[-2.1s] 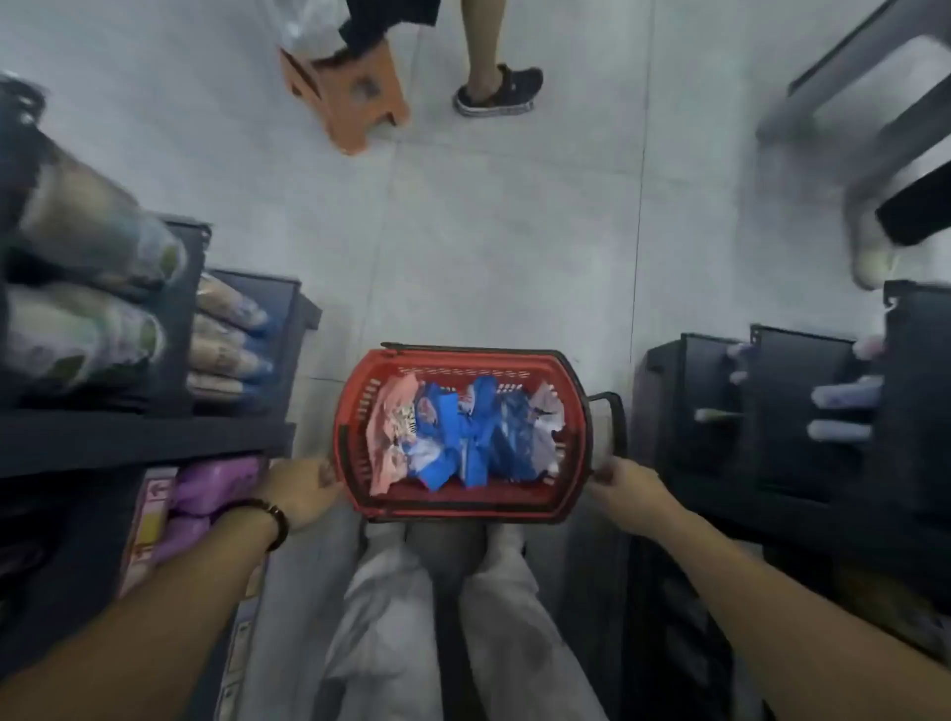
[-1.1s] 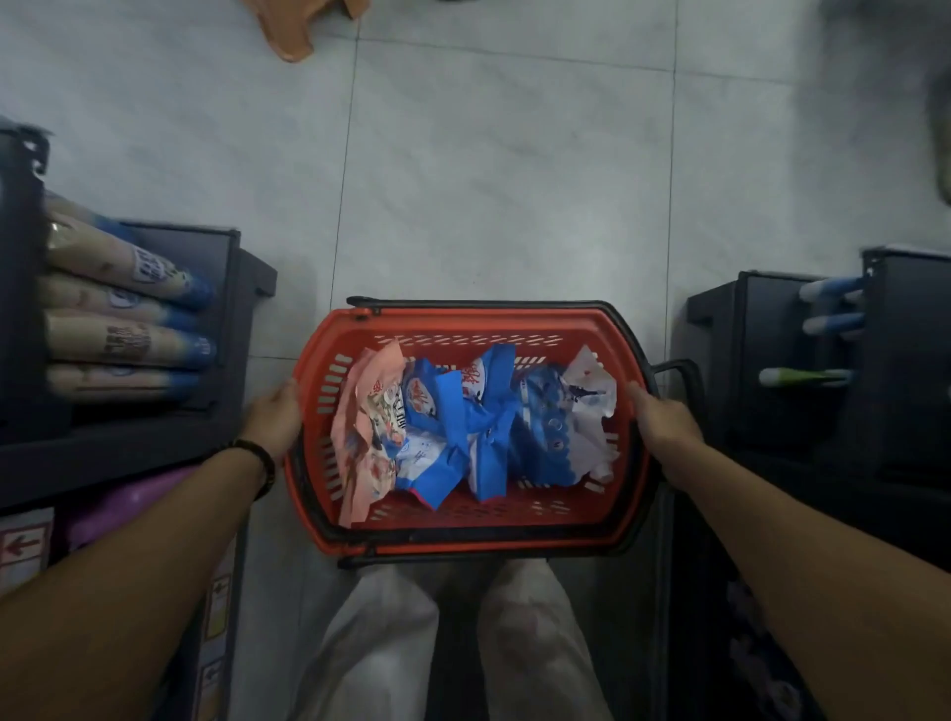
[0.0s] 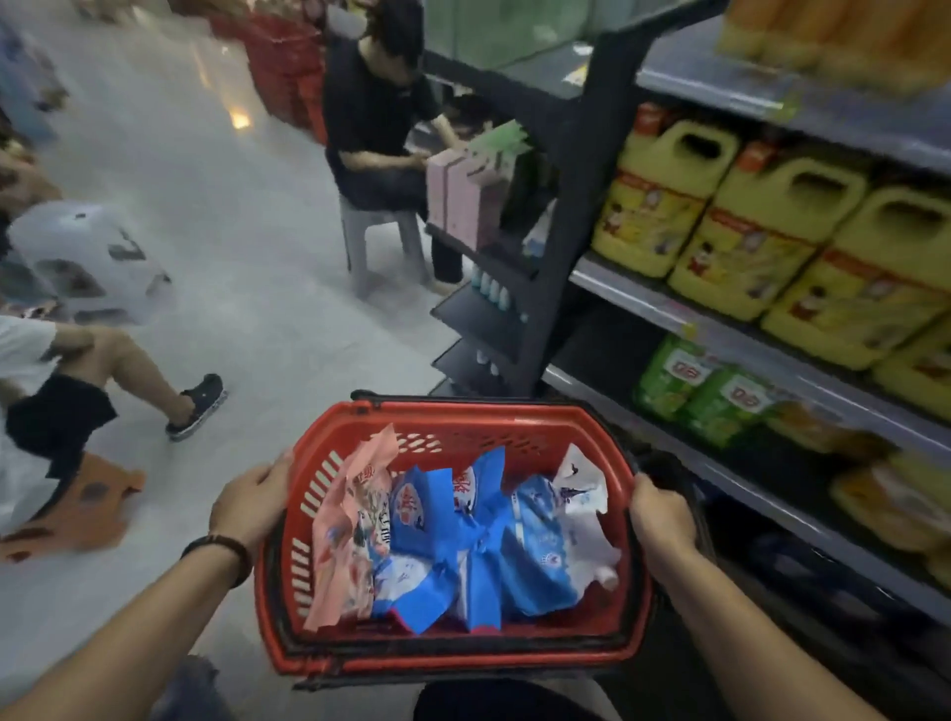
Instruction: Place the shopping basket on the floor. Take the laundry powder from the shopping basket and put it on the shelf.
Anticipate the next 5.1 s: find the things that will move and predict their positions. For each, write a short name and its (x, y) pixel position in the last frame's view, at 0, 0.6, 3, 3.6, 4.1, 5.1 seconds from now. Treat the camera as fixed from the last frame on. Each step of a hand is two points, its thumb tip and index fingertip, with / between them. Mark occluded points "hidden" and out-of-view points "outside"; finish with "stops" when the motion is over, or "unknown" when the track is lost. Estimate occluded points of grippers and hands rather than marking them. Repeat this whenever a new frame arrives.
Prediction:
red shopping basket with packets: (453, 535) outside outside outside outside outside
left hand: (288, 445)/(297, 493) (723, 486)/(668, 524) outside unknown
right hand: (643, 477)/(636, 507) outside unknown

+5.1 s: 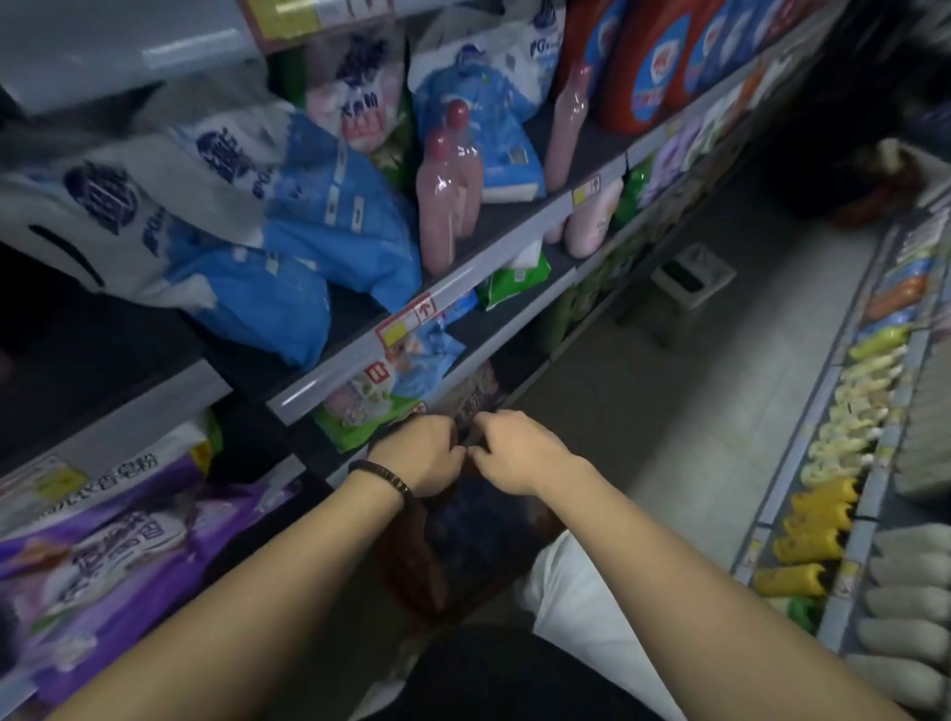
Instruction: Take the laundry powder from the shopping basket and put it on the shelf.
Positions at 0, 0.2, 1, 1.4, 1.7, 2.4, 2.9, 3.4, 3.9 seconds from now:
green and blue laundry powder bag with bear: (389, 387) (389, 387) (389, 387) (389, 387) (389, 387) (389, 387) (394, 369) (380, 391) (434, 467)
left hand: (461, 444)/(454, 447) (458, 430)/(449, 433) (463, 412)/(438, 412) (487, 486)/(469, 475) (467, 495)/(439, 491) (443, 446)/(407, 424) (414, 424)/(367, 395) (439, 447)/(391, 425) (421, 523)/(374, 524)
right hand: (471, 446)/(481, 439) (465, 421)/(474, 415) (476, 394)/(470, 387) (506, 419)/(498, 407) (503, 429)/(494, 420) (454, 403)/(449, 398) (412, 376)/(406, 382) (388, 377)/(386, 377) (427, 433)/(425, 433)

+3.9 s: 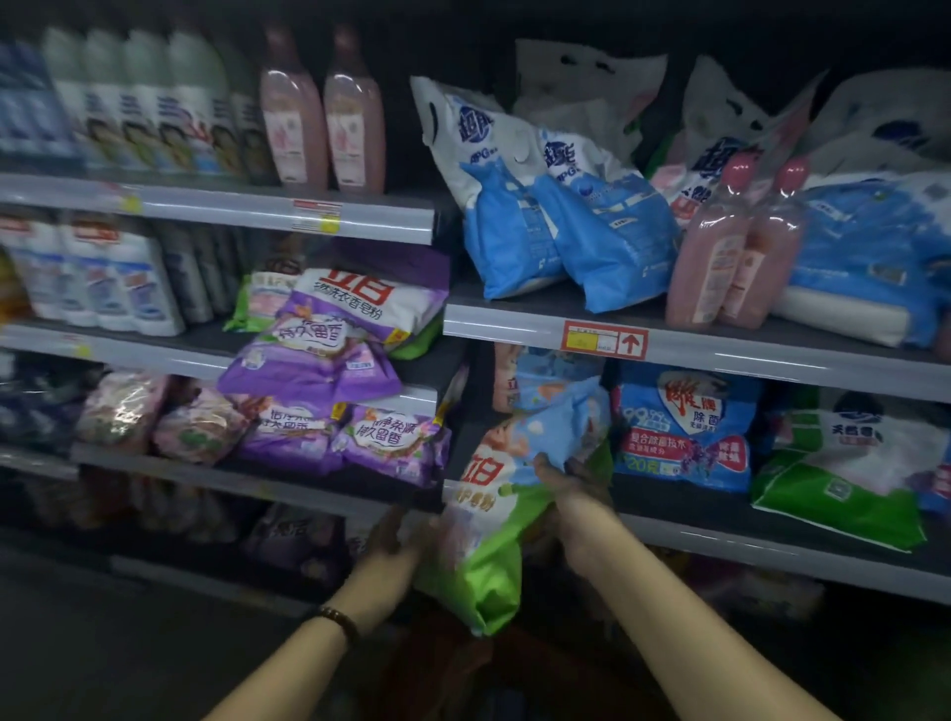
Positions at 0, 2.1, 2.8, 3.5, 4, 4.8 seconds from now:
green and blue laundry powder bag with bear: (508, 498) (228, 310) (253, 282) (245, 292) stops
purple laundry powder bag: (334, 324) (334, 324) (334, 324) (329, 327) (336, 339) (337, 504)
left hand: (442, 524)/(420, 505) (225, 351)/(194, 335) (247, 338)/(230, 304) (261, 353)/(253, 387) (277, 363)/(281, 377) (255, 564)/(280, 553)
right hand: (531, 452)/(531, 453) (231, 315)/(264, 316) (270, 293)/(260, 288) (337, 353)/(360, 353) (363, 368)/(363, 369) unknown

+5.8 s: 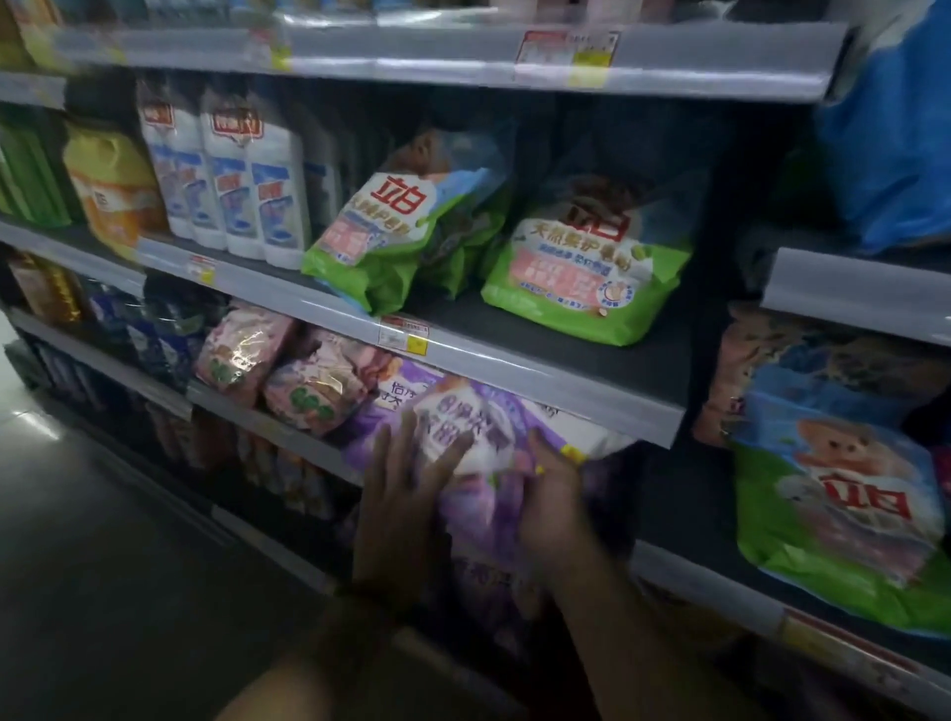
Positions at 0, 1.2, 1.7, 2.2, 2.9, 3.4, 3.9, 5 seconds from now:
green and blue laundry powder bag with bear: (840, 498) (840, 498) (830, 499) (828, 512) (834, 649) outside (549, 534) (566, 269)
left hand: (439, 506)/(461, 435) (764, 629)/(729, 586) (901, 538)/(755, 502) (921, 548)/(853, 531) outside outside outside (500, 267)/(444, 196)
right hand: (527, 437)/(474, 440) (842, 580)/(852, 585) (933, 584)/outside outside outside outside (756, 525)/(637, 520) (564, 343)/(620, 319)

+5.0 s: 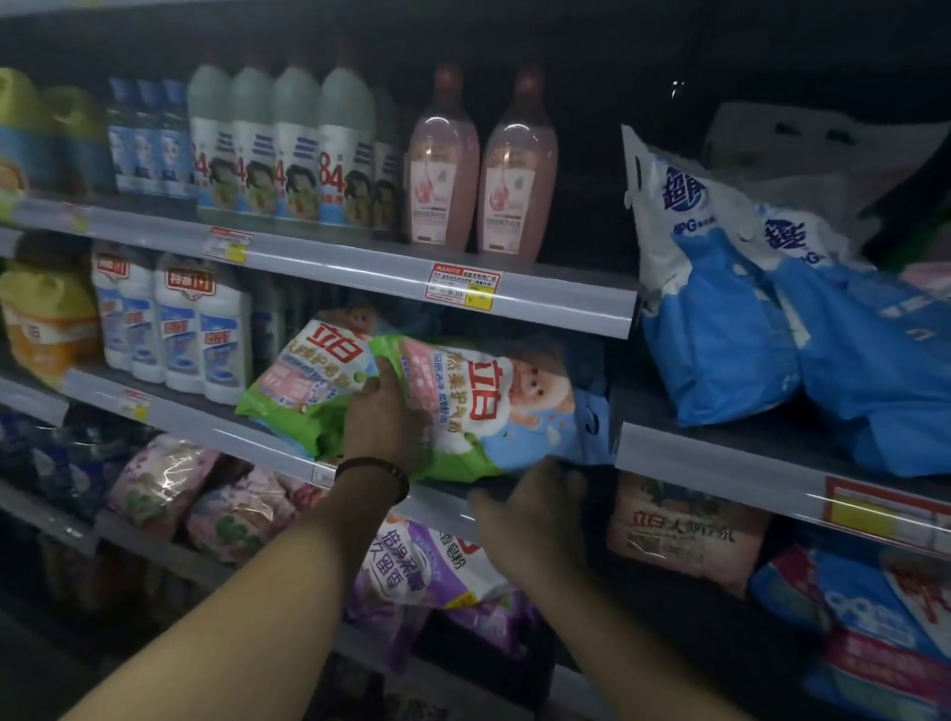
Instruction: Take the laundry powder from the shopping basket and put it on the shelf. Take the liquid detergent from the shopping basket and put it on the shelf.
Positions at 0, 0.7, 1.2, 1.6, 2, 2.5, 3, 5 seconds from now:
left hand: (424, 415)/(375, 356) (445, 469)/(452, 415) (521, 557)/(508, 516) outside outside outside outside unknown
right hand: (472, 495)/(520, 467) (459, 556)/(471, 446) (525, 606)/(526, 560) outside outside outside outside unknown

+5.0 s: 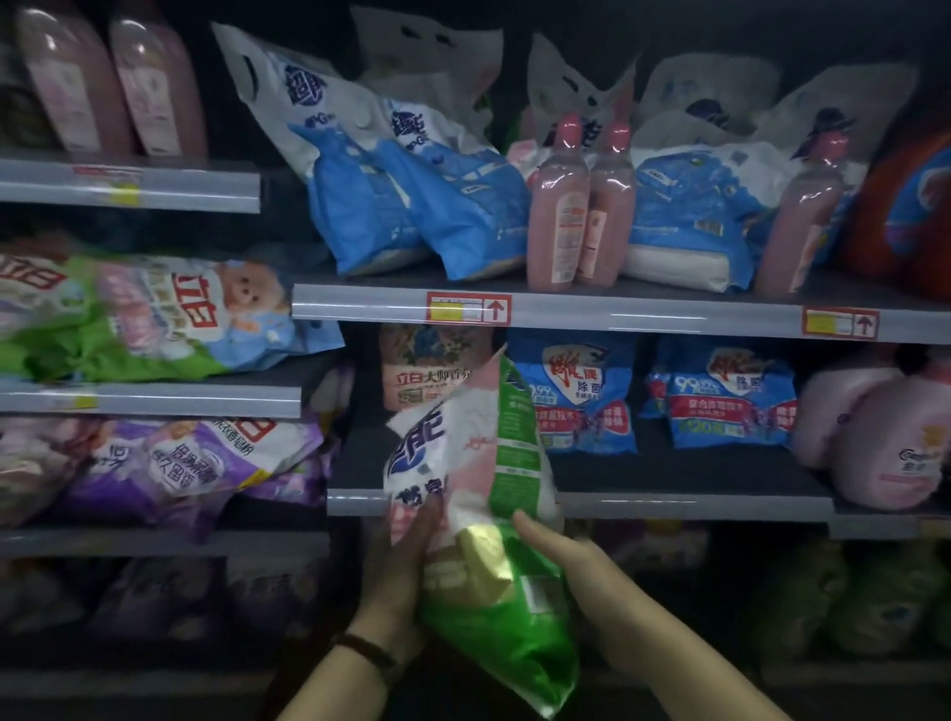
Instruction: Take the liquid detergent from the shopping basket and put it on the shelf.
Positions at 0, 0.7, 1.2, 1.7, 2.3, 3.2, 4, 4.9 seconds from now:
blue laundry powder bag: (580, 394) (580, 394) (569, 395) (565, 399) (569, 395) (561, 404) stops
pink liquid detergent bottle: (559, 208) (559, 208) (559, 208) (559, 208) (559, 208) (559, 208) (564, 197) (309, 93)

